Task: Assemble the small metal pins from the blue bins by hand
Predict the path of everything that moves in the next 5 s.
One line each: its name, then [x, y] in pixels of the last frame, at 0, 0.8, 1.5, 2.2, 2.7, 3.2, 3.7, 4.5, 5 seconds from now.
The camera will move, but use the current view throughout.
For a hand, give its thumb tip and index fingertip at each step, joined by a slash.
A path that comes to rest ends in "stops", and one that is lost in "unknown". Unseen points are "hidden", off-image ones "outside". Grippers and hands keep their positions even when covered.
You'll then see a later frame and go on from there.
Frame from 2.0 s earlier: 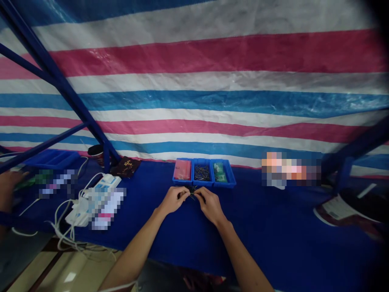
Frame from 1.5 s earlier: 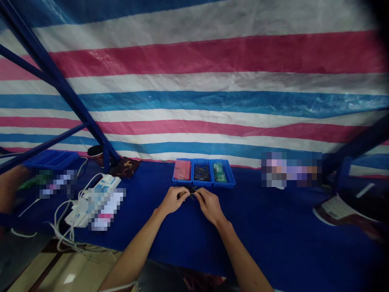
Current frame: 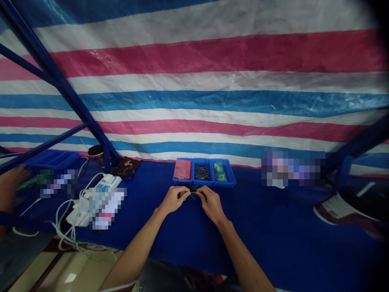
small dark metal pin: [194, 193] [209, 176] hidden hidden hidden hidden hidden hidden hidden
left hand: [191, 192]/[190, 197] [184, 188]/[186, 189] [188, 196]/[189, 196] [191, 197]/[192, 196] [190, 194]/[192, 194] [192, 195]/[192, 195] [192, 194]/[192, 195] [192, 194]/[192, 198] [192, 194]/[191, 198]
right hand: [198, 192]/[196, 195] [210, 179]/[210, 175] [195, 199]/[196, 201] [195, 195]/[193, 197] [195, 195]/[190, 193] [194, 195]/[192, 198] [195, 195]/[192, 196] stops

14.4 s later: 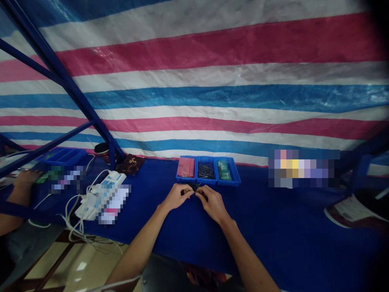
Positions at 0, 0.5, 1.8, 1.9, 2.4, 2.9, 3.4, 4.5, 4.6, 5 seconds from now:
right hand: [198, 193]/[196, 193] [199, 193]/[197, 195] [199, 194]/[197, 192] [199, 193]/[197, 194] [199, 192]/[197, 195] [200, 192]/[198, 195] [198, 194]/[197, 193] [200, 191]/[201, 197] [200, 191]/[202, 198] [200, 190]/[203, 201]

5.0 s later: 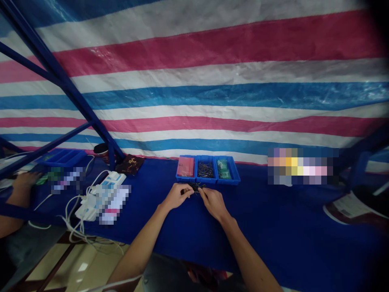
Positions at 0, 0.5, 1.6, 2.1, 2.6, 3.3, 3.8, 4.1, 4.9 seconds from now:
small dark metal pin: [196, 191] [196, 191] [204, 176] hidden hidden hidden hidden hidden hidden
left hand: [194, 191]/[193, 195] [194, 191]/[193, 195] [186, 183]/[187, 186] [187, 186]/[188, 186] [190, 187]/[191, 185] [193, 191]/[195, 193] stops
right hand: [200, 189]/[203, 200] [201, 189]/[200, 195] [207, 178]/[204, 175] [203, 191]/[199, 191] [205, 189]/[201, 190] [198, 192]/[194, 192] stops

